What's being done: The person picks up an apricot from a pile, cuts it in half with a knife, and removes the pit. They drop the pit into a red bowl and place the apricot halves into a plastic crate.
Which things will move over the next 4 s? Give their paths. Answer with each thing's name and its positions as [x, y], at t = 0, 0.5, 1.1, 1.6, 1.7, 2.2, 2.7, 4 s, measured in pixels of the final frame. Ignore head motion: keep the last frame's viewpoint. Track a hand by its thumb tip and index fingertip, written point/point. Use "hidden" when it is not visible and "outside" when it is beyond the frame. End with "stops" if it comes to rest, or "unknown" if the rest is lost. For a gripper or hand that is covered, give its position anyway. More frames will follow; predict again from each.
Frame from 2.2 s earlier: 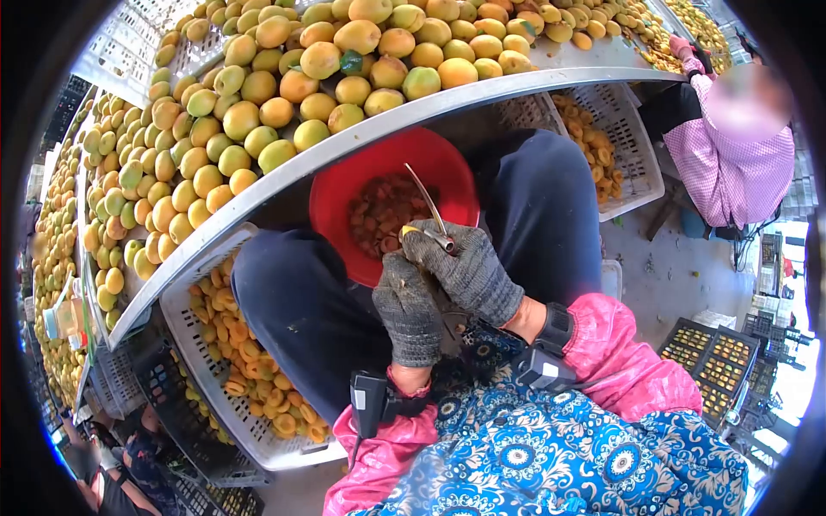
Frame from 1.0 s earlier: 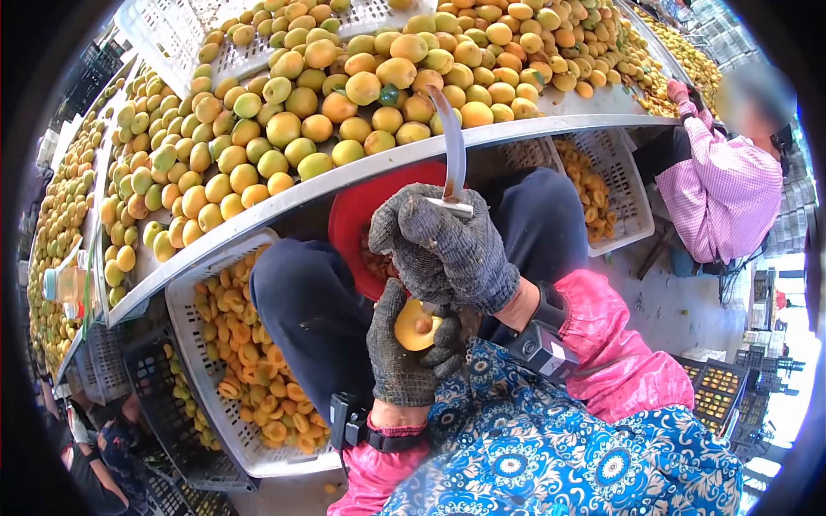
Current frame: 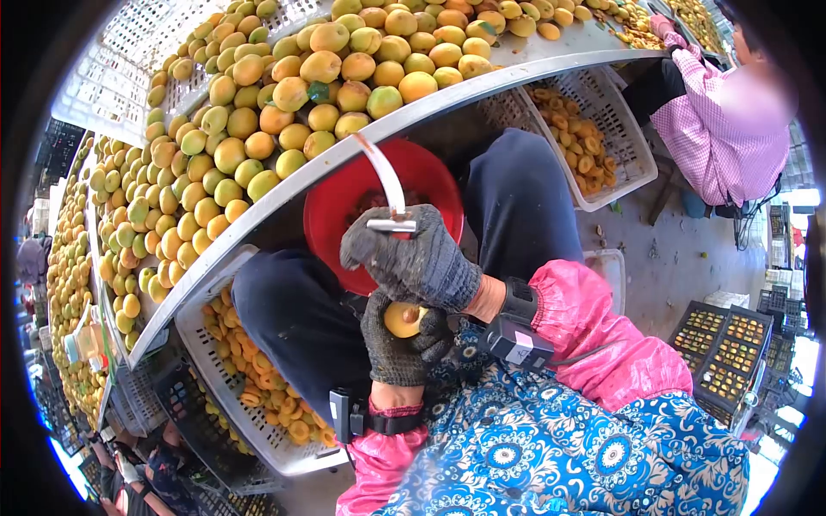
curved knife with red handle: [396, 206] [441, 202] [452, 215] [461, 178] [458, 182] [451, 205] [432, 243] [441, 256]
yellow apricot: [405, 319] [405, 311] [425, 327] [434, 313] [432, 316] [436, 334] [436, 345] [454, 349]
left hand: [379, 292]/[400, 277] [361, 296]/[396, 277] [375, 294]/[416, 278] [382, 291]/[442, 286] [380, 297]/[434, 290] [399, 299]/[442, 303] [406, 313]/[432, 303] [430, 312]/[459, 303]
right hand: [352, 257]/[348, 256] [389, 220]/[379, 231] [392, 231]/[385, 242] [417, 195]/[405, 227] [420, 195]/[406, 226] [420, 225]/[411, 260] [404, 301]/[390, 278] [421, 301]/[418, 301]

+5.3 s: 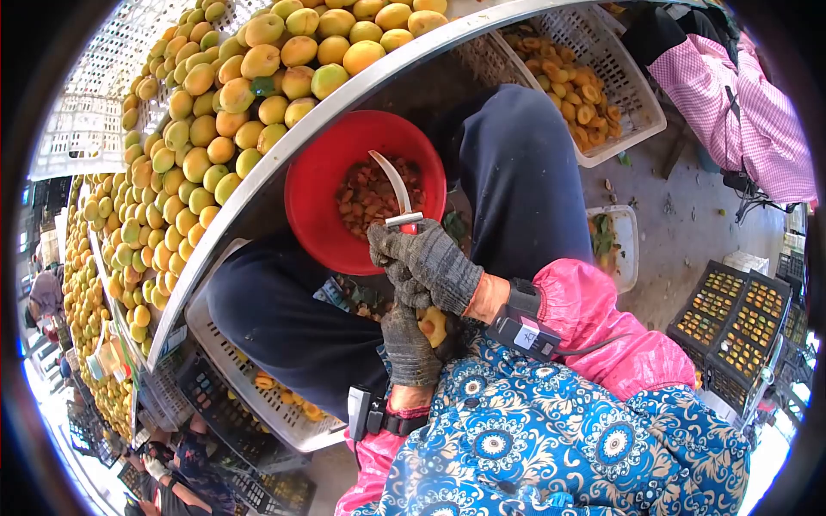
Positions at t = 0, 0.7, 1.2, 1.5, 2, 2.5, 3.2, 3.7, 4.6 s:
curved knife with red handle: [403, 204] [416, 195] [414, 190] [422, 184] [427, 180] [449, 159] [427, 179] [427, 189] [456, 153]
yellow apricot: [432, 326] [423, 318] [422, 308] [424, 301] [415, 297] [405, 292] [410, 285] [416, 302] [373, 282]
left hand: [435, 316]/[418, 287] [438, 306]/[410, 278] [415, 296]/[386, 263] [408, 285]/[392, 261] [437, 278]/[397, 255] [390, 271]/[400, 260] [413, 268]/[400, 261] [401, 272]/[414, 255] [332, 268]/[376, 259]
right hand: [372, 239]/[376, 253] [378, 231]/[376, 236] [409, 211]/[377, 216] [404, 204]/[379, 214] [400, 200]/[385, 209] [395, 179]/[390, 205] [385, 220]/[377, 204] [386, 220]/[382, 220] [409, 187]/[405, 200]

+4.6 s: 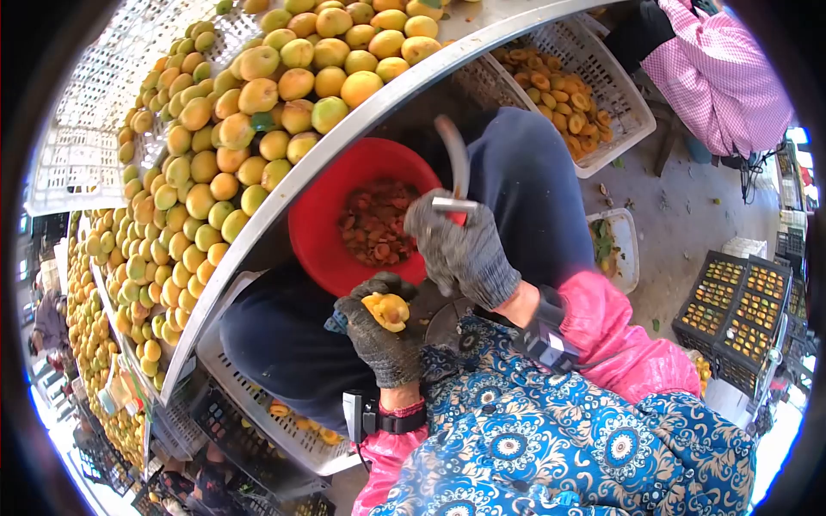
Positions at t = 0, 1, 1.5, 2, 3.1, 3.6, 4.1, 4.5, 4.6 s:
curved knife with red handle: [460, 184] [383, 332] [374, 327] [355, 313] [331, 236] [338, 192] [324, 209] [355, 250] [364, 258]
yellow apricot: [386, 311] hidden hidden [375, 323] hidden hidden hidden hidden hidden
yellow-orange apricot: [236, 132] [236, 132] [236, 132] [236, 132] [236, 132] [236, 132] [274, 226] [321, 258] [330, 270]
left hand: [345, 300]/[387, 288] [389, 329]/[390, 300] [395, 344]/[378, 305] [397, 325]/[383, 297] [209, 366]/[194, 354] [230, 133]/[208, 118] [231, 243]/[260, 199] [279, 296]/[298, 237] [294, 310]/[306, 244]
right hand: [418, 222]/[414, 233] [388, 364]/[370, 324] [377, 348]/[363, 324] [368, 337]/[354, 321] [340, 265]/[354, 236] [343, 220]/[353, 199] [342, 246]/[335, 228] [369, 287]/[359, 262] [387, 306]/[368, 285]

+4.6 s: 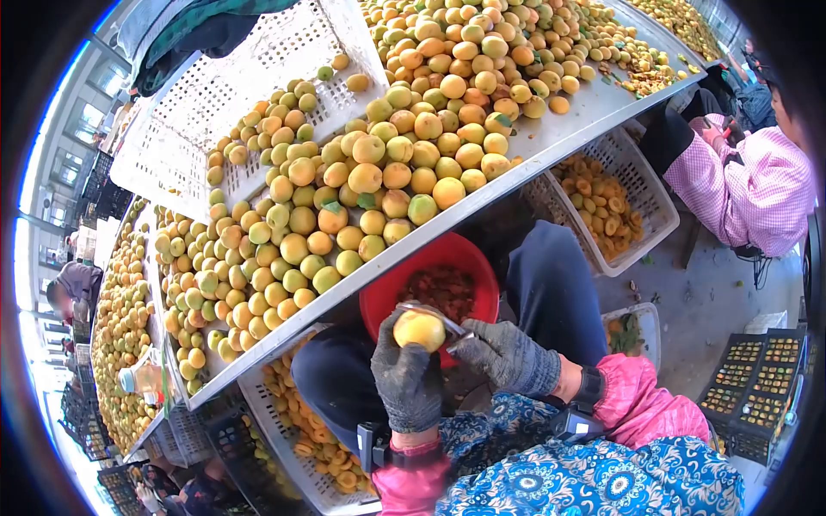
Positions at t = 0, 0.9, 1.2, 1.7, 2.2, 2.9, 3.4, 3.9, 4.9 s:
curved knife with red handle: [449, 325] [469, 349] [468, 333] [453, 359] [454, 364] [455, 383] [447, 368] [465, 322] [359, 339]
yellow-orange apricot: [419, 330] [442, 367] [433, 337] [426, 356] [424, 357] [451, 378] [447, 368] [448, 361] [431, 403]
left hand: [410, 348]/[412, 307] [454, 379]/[443, 339] [442, 348]/[427, 316] [452, 361]/[420, 336] [439, 370]/[405, 348] [440, 384]/[451, 365] [417, 366]/[445, 364] [410, 367]/[439, 358] [382, 401]/[399, 383]
right hand: [461, 361]/[448, 345] [485, 368]/[477, 353] [473, 356]/[481, 338] [464, 374]/[468, 355] [473, 389]/[471, 365] [463, 415]/[435, 367] [447, 391]/[443, 366] [454, 348]/[443, 351] [336, 373]/[339, 378]

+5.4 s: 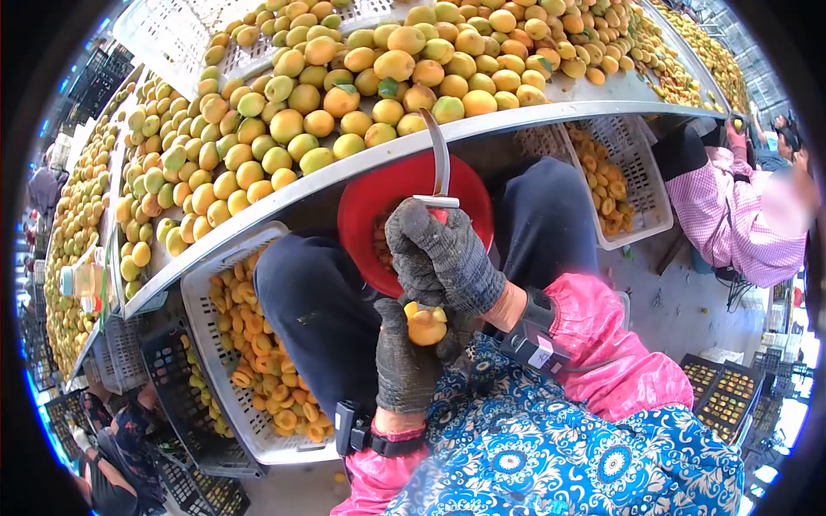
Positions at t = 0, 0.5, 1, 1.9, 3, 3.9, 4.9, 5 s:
curved knife with red handle: [440, 182] [450, 195] [493, 117] [419, 186] [468, 152] [486, 135] [463, 230] [468, 234]
yellow-orange apricot: [426, 324] [443, 332] [447, 255] [402, 201] hidden hidden hidden hidden
large yellow-orange apricot: [405, 40] [405, 40] [405, 40] [405, 40] [405, 40] [400, 154] [431, 220] [446, 224]
left hand: [372, 300]/[424, 289] [453, 311]/[449, 293] [410, 215]/[434, 209] [366, 197]/[401, 184] [325, 79]/[310, 71] [382, 157]/[380, 145] [425, 233]/[425, 206] [450, 241]/[431, 207]
right hand: [400, 211]/[393, 236] [414, 238]/[407, 245] [453, 138]/[447, 163] [411, 216]/[411, 190] [475, 178]/[470, 172] [477, 165]/[477, 141] [473, 266]/[463, 248] [477, 267]/[463, 249]

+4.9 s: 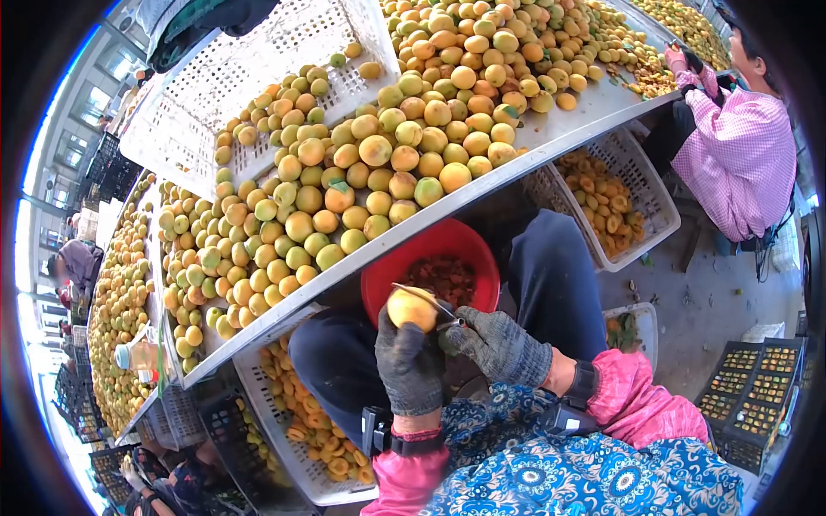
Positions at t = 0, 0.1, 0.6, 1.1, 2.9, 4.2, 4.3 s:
curved knife with red handle: [441, 308] [447, 310] [465, 320] [456, 306] [436, 331] [441, 216] [451, 207]
large yellow-orange apricot: [412, 308] [422, 311] [435, 322] [435, 302] [420, 332] [463, 325] [462, 320]
left hand: [404, 323]/[409, 294] [421, 327]/[413, 295] [449, 343]/[429, 300] [436, 311]/[434, 304] [418, 335]/[412, 307] [470, 316]/[463, 299] [462, 311]/[464, 298]
right hand: [451, 337]/[446, 321] [456, 337]/[446, 322] [476, 339]/[475, 324] [466, 328]/[470, 312] [446, 342]/[427, 314] [421, 243]/[427, 235] [428, 238]/[432, 232]

